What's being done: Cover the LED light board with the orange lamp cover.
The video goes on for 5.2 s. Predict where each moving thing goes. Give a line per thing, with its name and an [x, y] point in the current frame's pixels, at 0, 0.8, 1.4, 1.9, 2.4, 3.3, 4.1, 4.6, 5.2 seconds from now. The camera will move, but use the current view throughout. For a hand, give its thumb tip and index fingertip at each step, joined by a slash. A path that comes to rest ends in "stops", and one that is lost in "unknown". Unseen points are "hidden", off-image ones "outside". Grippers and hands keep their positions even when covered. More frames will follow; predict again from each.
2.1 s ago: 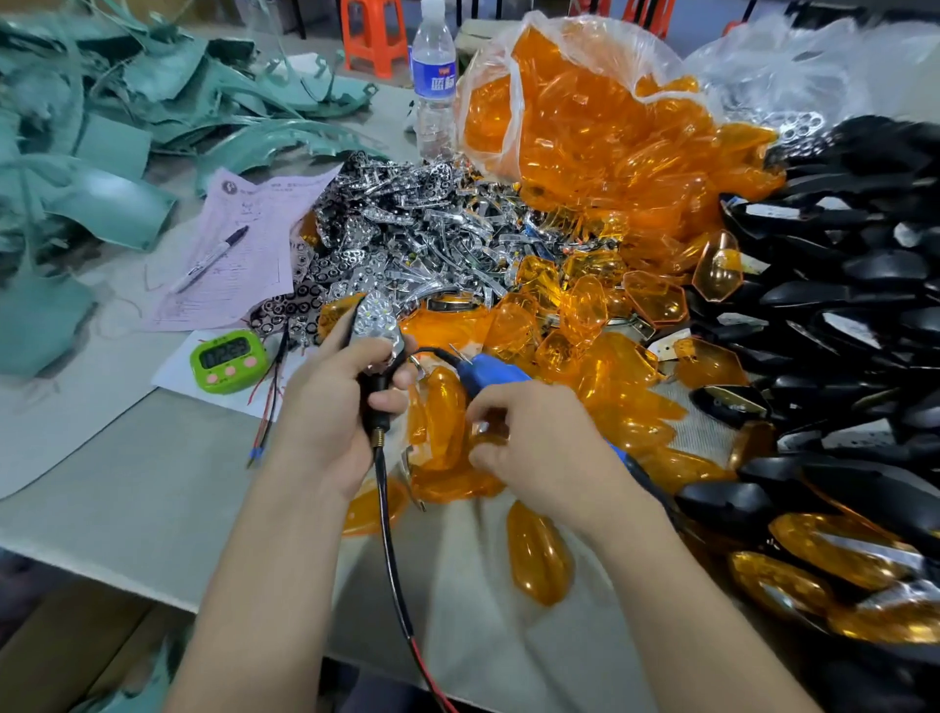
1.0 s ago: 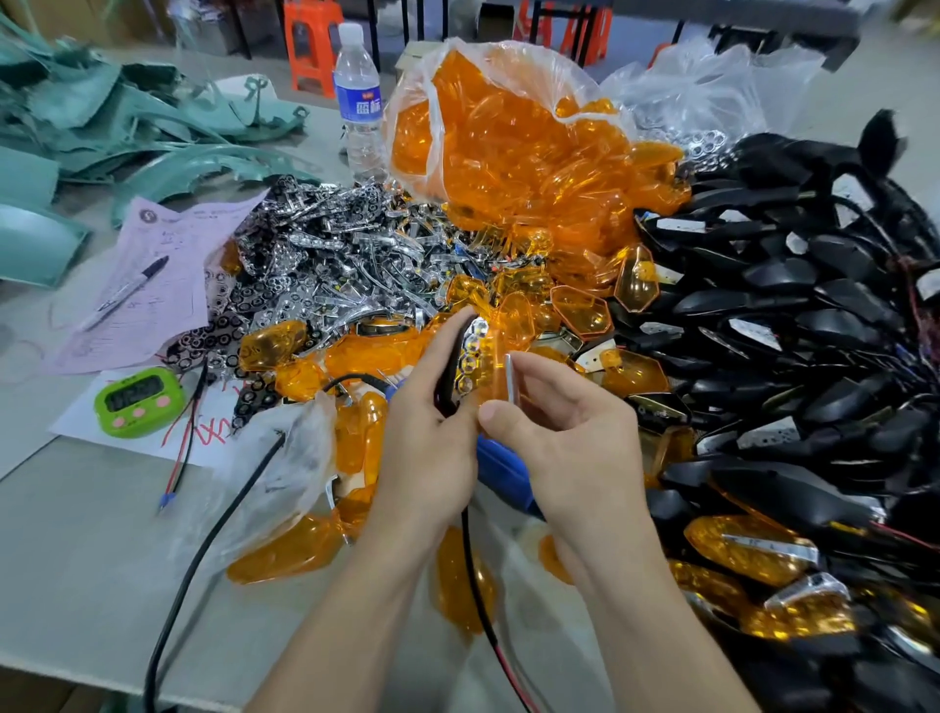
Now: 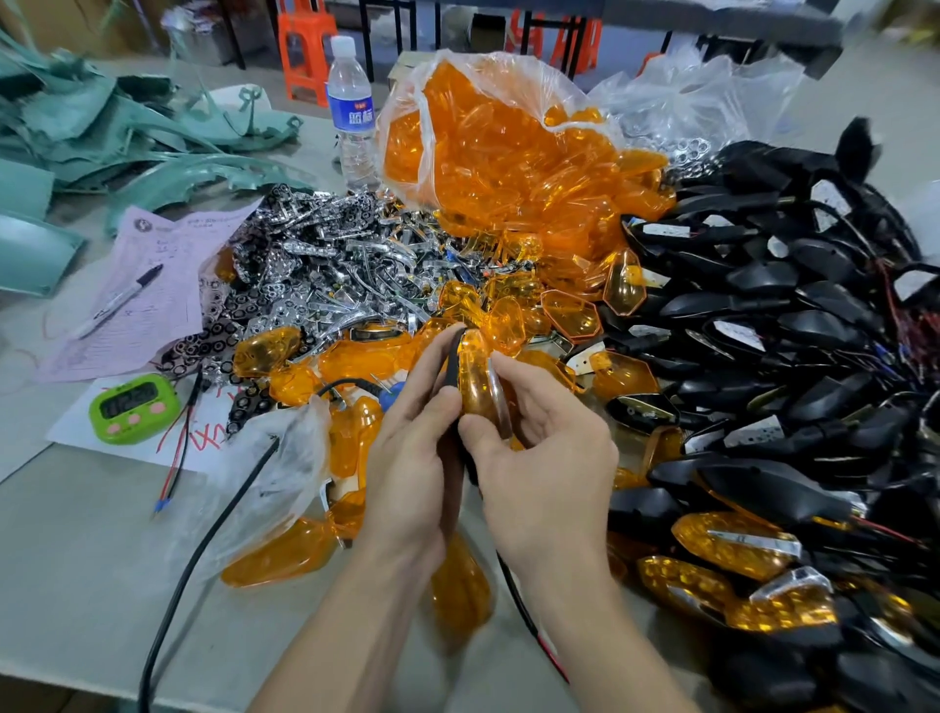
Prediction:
black turn signal housing with cable: [455, 391] [472, 401] [490, 409] [482, 405] [487, 411] [517, 367] [515, 383] [531, 348] [504, 367]
orange lamp cover with chrome strip: [480, 382] [480, 391] [469, 400] [456, 405] [463, 423] [531, 393] [540, 402] [540, 380] [505, 400]
left hand: [462, 393]/[464, 333] [487, 354]/[512, 351] [454, 338]/[494, 369] [423, 346]/[464, 356] [452, 376]/[469, 375] [509, 419]/[514, 335] [509, 398]/[522, 351] [517, 383]/[525, 348] [504, 370]/[522, 342]
right hand: [463, 421]/[481, 358] [472, 407]/[466, 361] [463, 411]/[455, 397] [463, 439]/[463, 366] [470, 434]/[458, 381] [528, 417]/[527, 347] [516, 401]/[516, 352] [560, 380]/[552, 339] [496, 406]/[494, 356]

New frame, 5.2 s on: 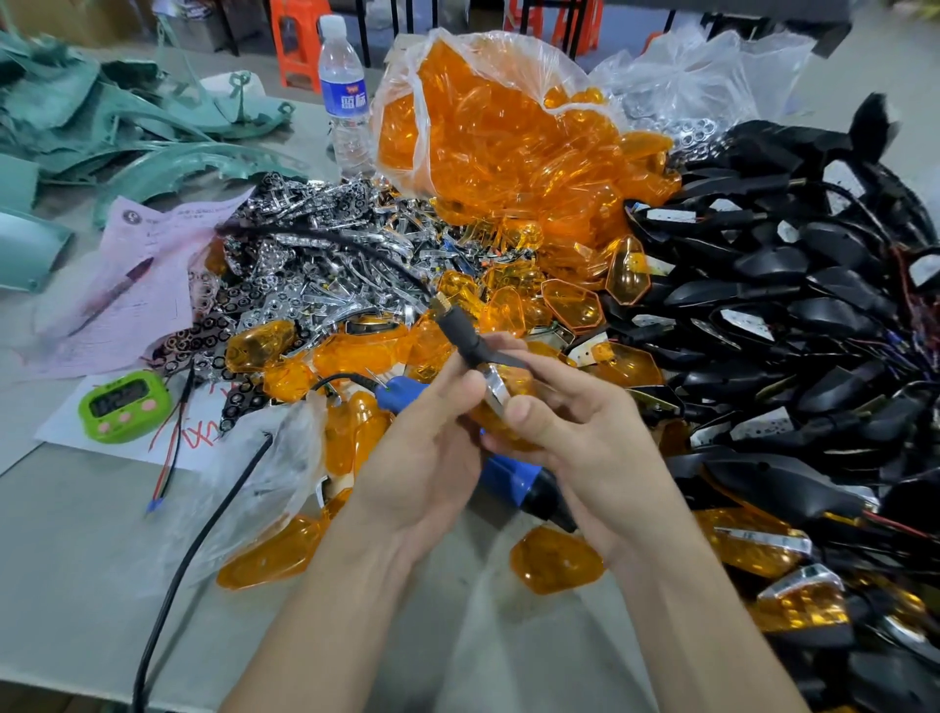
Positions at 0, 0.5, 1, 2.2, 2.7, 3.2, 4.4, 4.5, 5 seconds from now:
black turn signal housing with cable: [502, 362] [513, 359] [516, 363] [480, 374] [488, 375] [475, 377] [469, 364] [459, 360] [256, 402]
orange lamp cover with chrome strip: [504, 397] [496, 395] [501, 405] [500, 386] [483, 401] [472, 401] [440, 381] [427, 378] hidden
left hand: [502, 366]/[522, 335] [493, 357]/[536, 336] [510, 362]/[549, 322] [525, 368]/[523, 344] [523, 409]/[514, 338] [507, 419]/[498, 350] [409, 330]/[442, 330] [372, 328]/[425, 317] [209, 344]/[271, 343]
right hand: [494, 403]/[492, 350] [493, 395]/[501, 342] [507, 381]/[513, 336] [521, 379]/[483, 368] [510, 363]/[496, 366] [469, 438]/[468, 315] [454, 382]/[446, 346] [442, 379]/[444, 333] [346, 407]/[322, 400]

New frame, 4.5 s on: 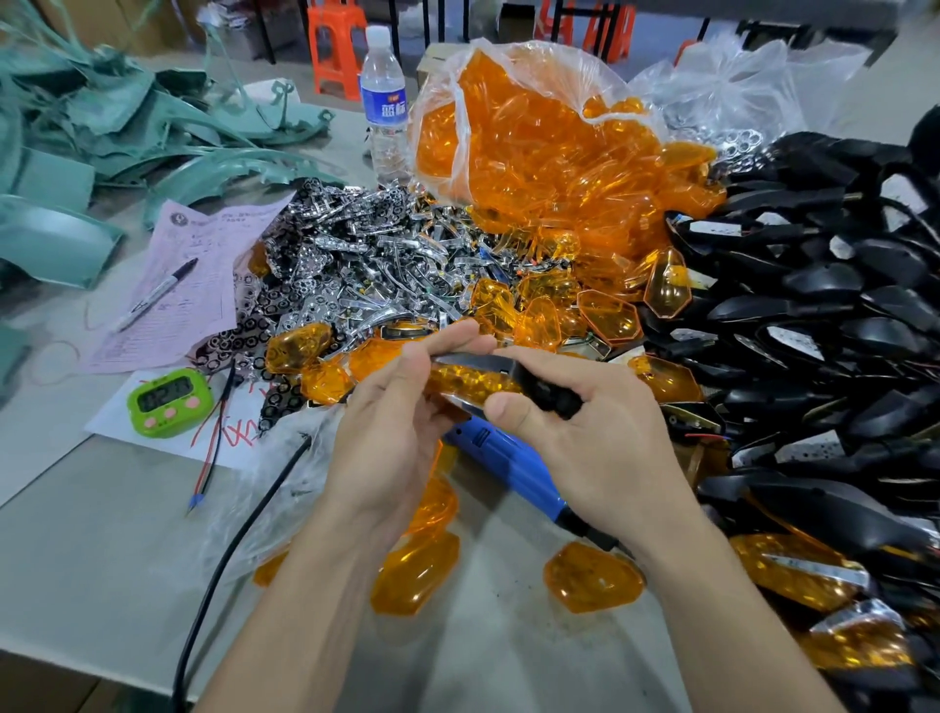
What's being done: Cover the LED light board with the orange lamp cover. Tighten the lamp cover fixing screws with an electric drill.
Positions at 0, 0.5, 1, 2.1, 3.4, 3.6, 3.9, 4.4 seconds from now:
black turn signal housing with cable: [502, 370] [297, 404] [213, 425] [291, 434] [451, 425] [457, 424] [460, 429] [311, 389]
blue electric screwdriver: [510, 462] [510, 462] [510, 462] [510, 462] [510, 462] [510, 462] [510, 462] [492, 436]
small screw: hidden hidden hidden [329, 441] [454, 399] [462, 394] hidden hidden
left hand: [419, 335]/[468, 325] [256, 345]/[314, 346] [207, 369]/[249, 376] [281, 381]/[330, 396] [439, 365]/[485, 425] [443, 366]/[487, 423] [446, 369]/[486, 434] [296, 329]/[347, 367]
right hand: [486, 389]/[487, 343] [388, 413]/[364, 405] [359, 440]/[360, 465] [337, 441]/[331, 447] [450, 400]/[479, 406] [470, 385]/[485, 401] [460, 393]/[480, 400] [498, 462]/[505, 416]

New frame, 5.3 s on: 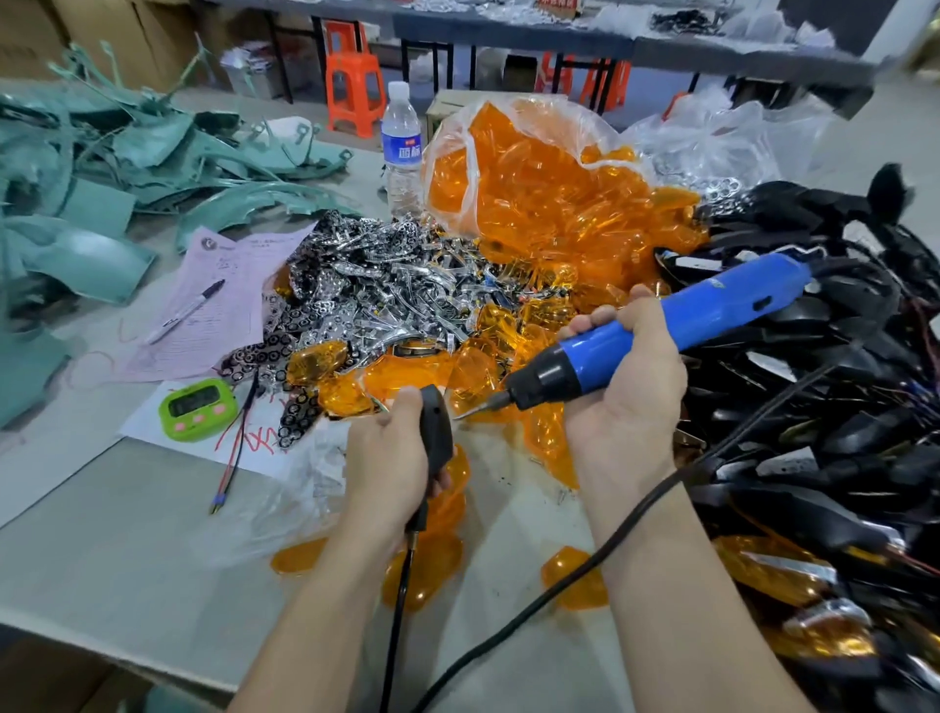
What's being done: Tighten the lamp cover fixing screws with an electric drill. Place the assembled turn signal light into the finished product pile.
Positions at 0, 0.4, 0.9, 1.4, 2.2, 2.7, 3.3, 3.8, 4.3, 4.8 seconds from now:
black turn signal housing with cable: [433, 437] [451, 438] [447, 440] [450, 447] [336, 373] [460, 370] [858, 549] [800, 504] stops
blue electric screwdriver: [661, 326] [667, 283] [620, 272] [612, 270] [515, 396] [500, 445] stops
left hand: [413, 391]/[442, 439] [428, 394]/[453, 439] [428, 402]/[449, 435] [434, 409]/[453, 442] [354, 299]/[402, 363] [419, 322]/[463, 339] [809, 566]/[793, 494] [728, 544]/[750, 519] [558, 400]/[562, 394] [527, 347]/[530, 346]
right hand: [601, 307]/[619, 296] [583, 288]/[616, 262] [506, 315]/[533, 290] [501, 343]/[511, 287] [469, 395]/[501, 382] [506, 394]/[482, 444] outside [799, 462]/[746, 452] [611, 401]/[599, 394] [573, 340]/[579, 345]

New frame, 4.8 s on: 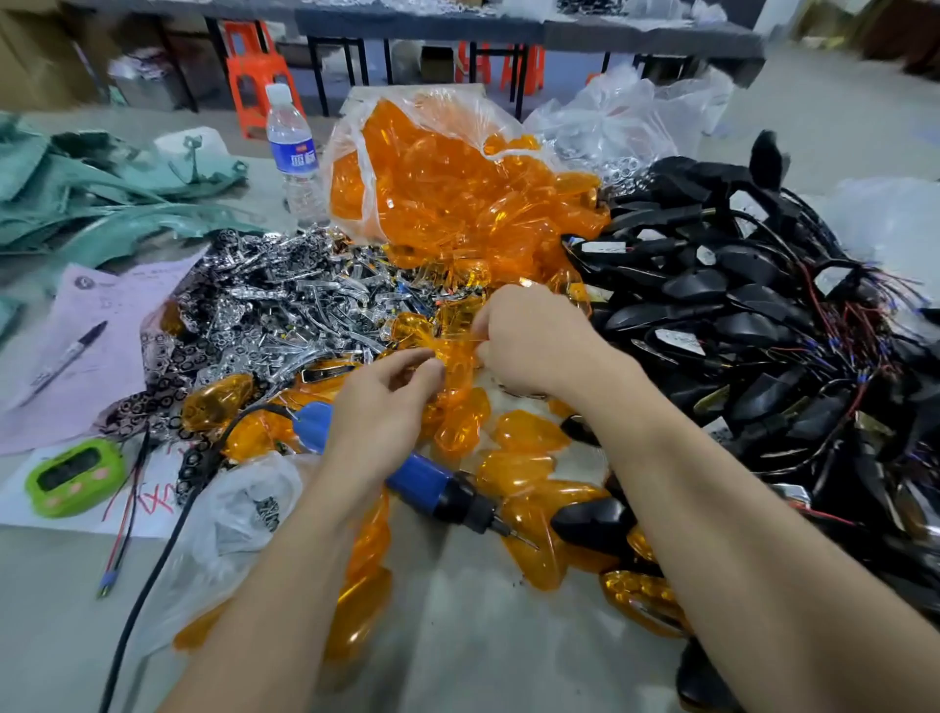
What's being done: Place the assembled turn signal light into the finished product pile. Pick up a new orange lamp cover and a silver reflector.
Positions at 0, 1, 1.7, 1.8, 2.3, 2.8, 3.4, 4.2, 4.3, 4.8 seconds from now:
orange lamp cover: [454, 360] [358, 380] [406, 386] [410, 392] [412, 406] [423, 417] [411, 406] stops
silver reflector strip: hidden hidden [430, 377] [422, 392] [431, 418] [441, 429] [426, 417] stops
left hand: [435, 357]/[440, 355] [346, 374]/[349, 355] [396, 392]/[399, 376] [399, 396]/[397, 379] [430, 400]/[407, 393] [440, 409]/[411, 408] [406, 398]/[387, 394] [406, 404]/[382, 392] [403, 404]/[379, 391] [414, 398]/[393, 389]
right hand: [483, 342]/[490, 347] [422, 304]/[423, 302] [431, 402]/[423, 398] [431, 414]/[420, 408] [431, 427]/[447, 481] [444, 435]/[439, 483] [422, 425]/[441, 436] [436, 438]/[454, 437] [432, 444]/[453, 439] [434, 437]/[419, 428]

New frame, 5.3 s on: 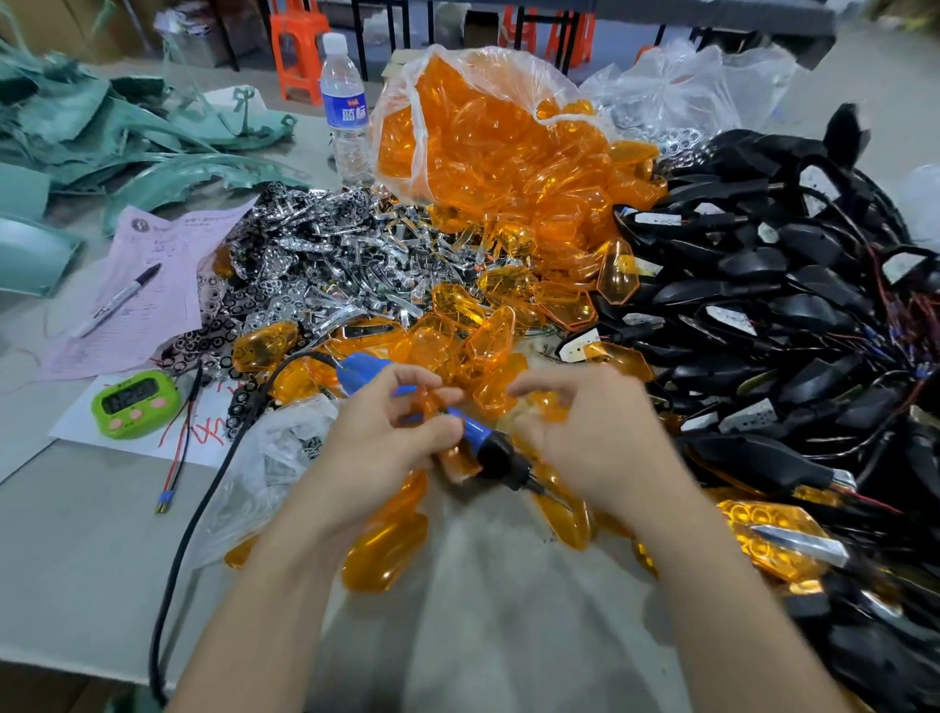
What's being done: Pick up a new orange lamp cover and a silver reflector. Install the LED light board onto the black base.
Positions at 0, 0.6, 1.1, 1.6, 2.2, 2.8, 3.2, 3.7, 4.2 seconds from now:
orange lamp cover: [445, 438] [442, 502] [455, 513] stops
silver reflector strip: [452, 453] [449, 504] [452, 508] stops
black housing with white LED board: [636, 404] [631, 408] [601, 262] [442, 312] [439, 377] [470, 396] [439, 376] [338, 364] [324, 350]
left hand: [464, 434]/[443, 391] [446, 521]/[434, 473] [528, 425]/[503, 362] [433, 305]/[443, 288] [424, 359]/[450, 295] [475, 382]/[501, 383] [446, 368]/[476, 369] [345, 360]/[369, 358] [333, 349]/[324, 354]
right hand: [517, 421]/[501, 398] [634, 399]/[633, 383] [607, 224]/[586, 227] [476, 317]/[462, 302] [448, 431]/[423, 417] [480, 407]/[455, 410] [454, 377]/[426, 393] [423, 310]/[396, 314] [388, 311]/[378, 316]

